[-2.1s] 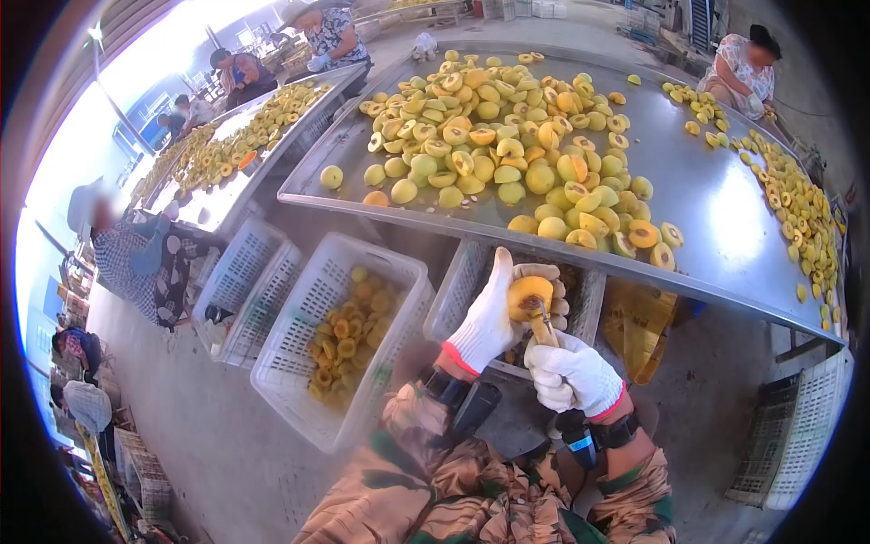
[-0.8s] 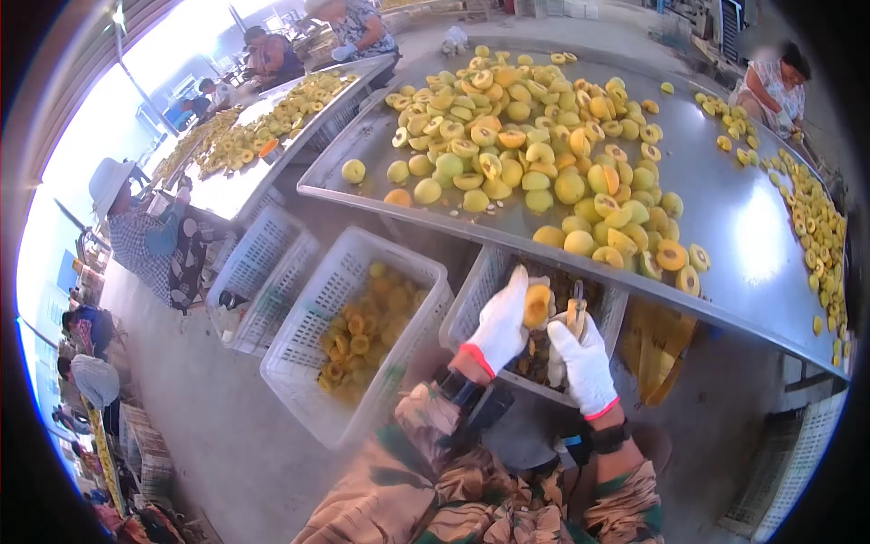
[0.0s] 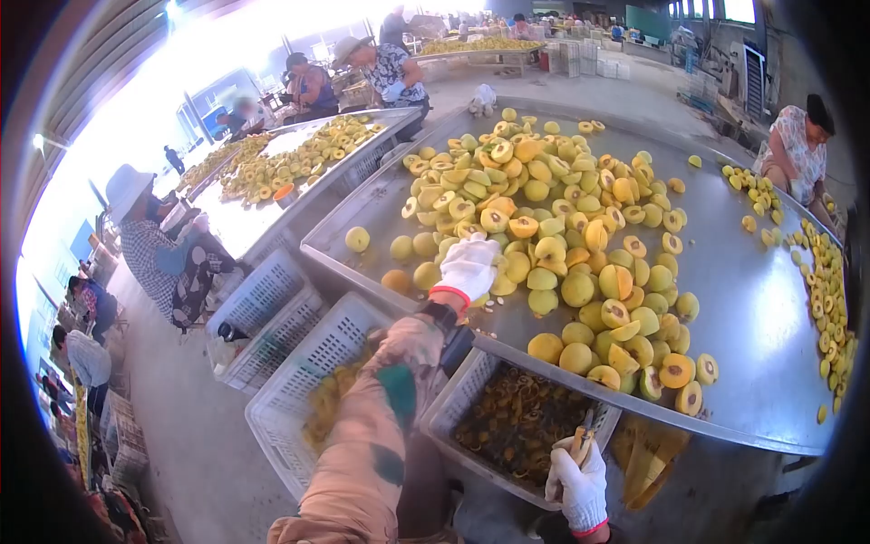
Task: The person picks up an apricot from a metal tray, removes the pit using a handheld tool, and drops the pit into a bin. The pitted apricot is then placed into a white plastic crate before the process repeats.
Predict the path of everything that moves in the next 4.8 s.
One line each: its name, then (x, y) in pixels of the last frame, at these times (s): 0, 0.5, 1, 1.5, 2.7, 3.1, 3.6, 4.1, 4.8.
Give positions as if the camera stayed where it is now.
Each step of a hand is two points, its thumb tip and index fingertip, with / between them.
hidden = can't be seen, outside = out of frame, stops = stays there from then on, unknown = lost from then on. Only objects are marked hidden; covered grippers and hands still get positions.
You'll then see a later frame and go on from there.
wooden-handled pitting tool: (582, 442) (546, 447) (530, 470) (516, 474) (598, 452) (621, 442) (590, 476) (537, 495) (521, 480)
yellow-green apricot half: hidden (502, 358) (519, 436) (514, 448) hidden hidden hidden hidden hidden
yellow apricot half: (576, 358) (576, 358) (576, 358) (576, 358) (576, 358) (581, 348) (555, 431) (533, 447) (524, 450)
left hand: (492, 273)/(496, 250) (472, 353)/(500, 330) (499, 415)/(528, 398) (484, 410)/(528, 417) (555, 366)/(546, 333) (576, 343)/(575, 330) (542, 419)/(562, 407) (520, 425)/(542, 415) (508, 417)/(538, 425)
right hand: (557, 454)/(560, 450) (522, 467)/(526, 455) (505, 487)/(512, 483) (496, 489)/(508, 487) (579, 474)/(577, 473) (600, 461)/(597, 462) (560, 486)/(563, 482) (513, 508)/(515, 505) (497, 496)/(504, 485)

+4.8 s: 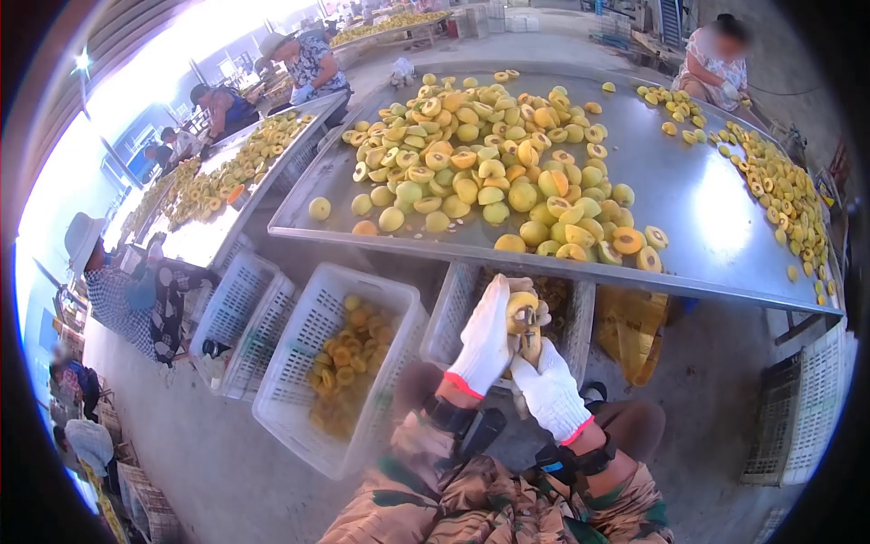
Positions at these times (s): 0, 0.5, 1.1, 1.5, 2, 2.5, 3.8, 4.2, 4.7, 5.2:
wooden-handled pitting tool: (530, 343) (538, 352) (533, 361) (537, 350) (532, 351) (522, 345) (536, 330) (527, 335) (525, 348) (526, 340)
yellow apricot half: (522, 311) (531, 322) (529, 329) (525, 327) (526, 319) (516, 322) hidden hidden hidden hidden
yellow apricot half: (510, 243) (510, 243) (510, 243) (510, 243) (510, 243) (510, 243) (503, 292) (507, 313) (501, 312) (511, 316)
left hand: (498, 280)/(525, 286) (511, 286)/(542, 305) (509, 286)/(542, 315) (513, 285)/(544, 312) (507, 282)/(538, 309) (513, 286)/(537, 316) (475, 266)/(508, 266) (488, 288)/(515, 289) (476, 280)/(505, 288) (492, 291)/(513, 288)
right hand: (515, 363)/(517, 356) (521, 371)/(530, 361) (520, 377)/(528, 381) (533, 368)/(535, 374) (523, 364)/(526, 370) (525, 363)/(523, 377) (531, 345)/(533, 347) (524, 352)/(520, 356) (531, 357)/(539, 346) (514, 354)/(518, 354)

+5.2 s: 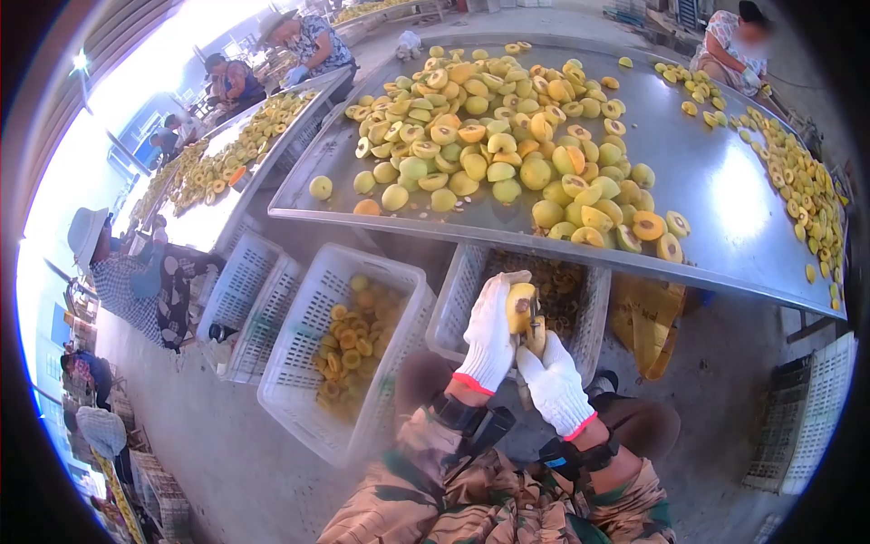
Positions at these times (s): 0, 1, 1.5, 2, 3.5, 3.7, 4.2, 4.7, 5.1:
wooden-handled pitting tool: (536, 335) (536, 353) (535, 355) (552, 348) (554, 335) (550, 333) (543, 347) (533, 354) (531, 355)
yellow apricot half: (521, 307) (526, 320) (532, 325) hidden hidden hidden hidden hidden hidden
pale yellow apricot half: (548, 214) (548, 214) (548, 214) (548, 214) (527, 309) (523, 307) (529, 309) (522, 318) (523, 320)
left hand: (499, 280)/(523, 277) (496, 289)/(532, 293) (510, 282)/(543, 308) (404, 290)/(386, 279) (516, 287)/(518, 278) (511, 290)/(515, 281) (520, 298)/(520, 280) (500, 276)/(530, 289) (497, 280)/(528, 297)
right hand: (522, 350)/(527, 349) (520, 373)/(519, 364) (527, 380)/(526, 387) (543, 370)/(550, 374) (541, 354)/(542, 361) (547, 353)/(546, 368) (526, 368)/(526, 367) (518, 377)/(527, 366) (515, 377)/(519, 370)

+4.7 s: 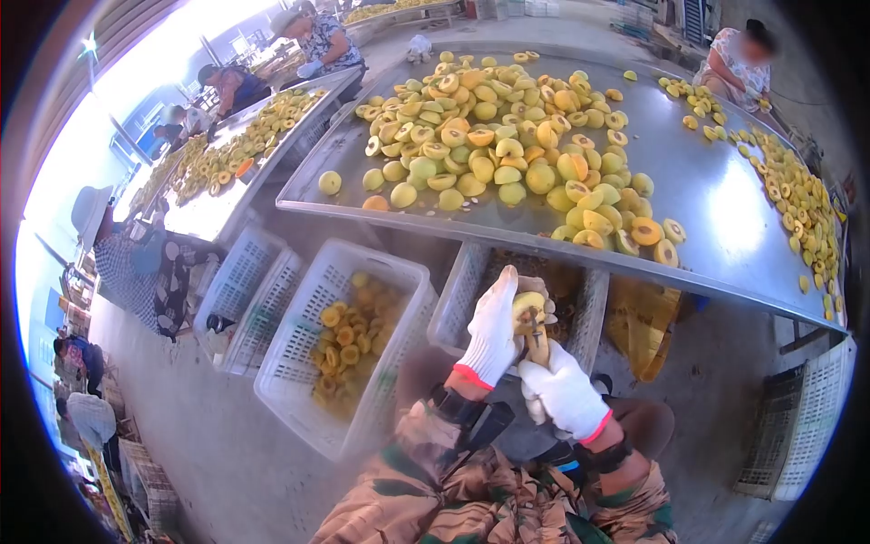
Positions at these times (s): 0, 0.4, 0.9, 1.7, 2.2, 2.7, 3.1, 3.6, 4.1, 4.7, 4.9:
wooden-handled pitting tool: (537, 345) (534, 346) (534, 350) (534, 349) (552, 332) (635, 307) (574, 302) (553, 324) (544, 345) (535, 353) (534, 355)
golden apricot half: (589, 239) (589, 239) (589, 239) (589, 239) (589, 239) (598, 232) (553, 269) (542, 291) (546, 305) (541, 312) (544, 314)
left hand: (508, 269)/(536, 283) (505, 274)/(532, 292) (513, 272)/(538, 298) (528, 273)/(547, 307) (411, 272)/(396, 264) (596, 223)/(583, 207) (533, 245)/(548, 243) (524, 261)/(541, 264) (532, 262)/(555, 286) (523, 273)/(555, 305) (532, 275)/(557, 307)
right hand: (522, 366)/(531, 357) (519, 367)/(522, 361) (522, 370)/(522, 366) (532, 370)/(529, 375) (548, 355)/(554, 357) (624, 327)/(621, 327) (560, 321)/(560, 320) (536, 345)/(534, 343) (531, 363)/(540, 355) (530, 377)/(533, 378) (528, 378)/(530, 381)

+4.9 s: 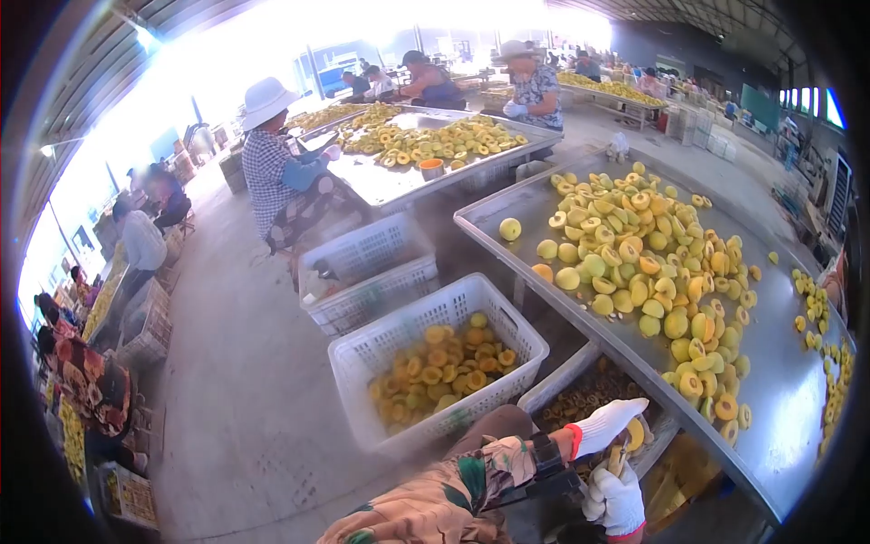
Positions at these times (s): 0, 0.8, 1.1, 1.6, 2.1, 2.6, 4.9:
wooden-handled pitting tool: (616, 460) (628, 441) (627, 443) (651, 435) (659, 410) (657, 414) hidden
large yellow apricot half: hidden hidden hidden hidden (640, 354) (621, 400) hidden
left hand: (643, 400)/(644, 433) (648, 386)/(645, 417) (556, 366)/(558, 350) (679, 308)/(681, 284) (633, 320)/(653, 334) (626, 374)/(633, 371) unknown
right hand: (601, 474)/(601, 477) (621, 458)/(617, 465) (615, 456)/(614, 462) (638, 446)/(639, 450) (644, 422)/(644, 425) (640, 416)/(639, 413) unknown

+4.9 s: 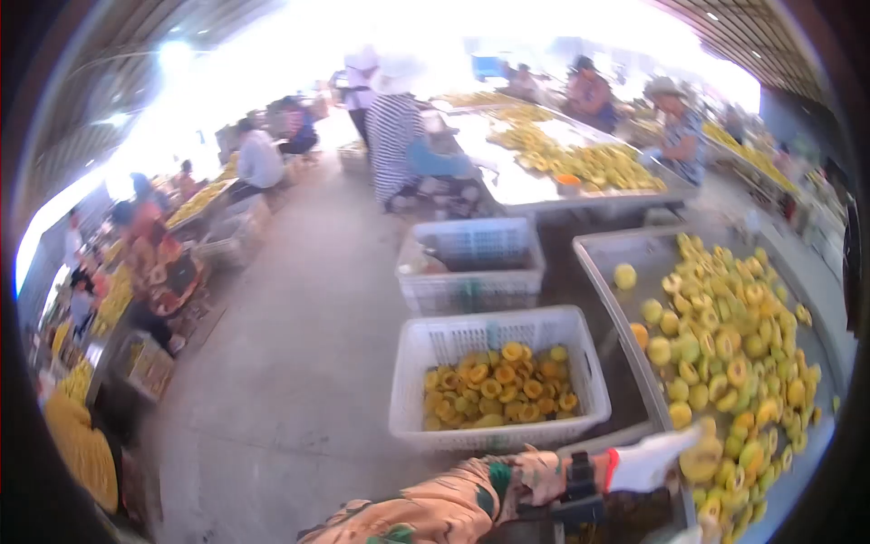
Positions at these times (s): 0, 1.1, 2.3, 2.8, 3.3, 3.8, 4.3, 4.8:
wooden-handled pitting tool: hidden (611, 509) (610, 526) (607, 530) (595, 538) (598, 535) (596, 532) (603, 520)
large yellow apricot half: hidden (635, 476) (635, 497) (635, 502) (621, 512) (619, 512) (621, 515) (628, 503)

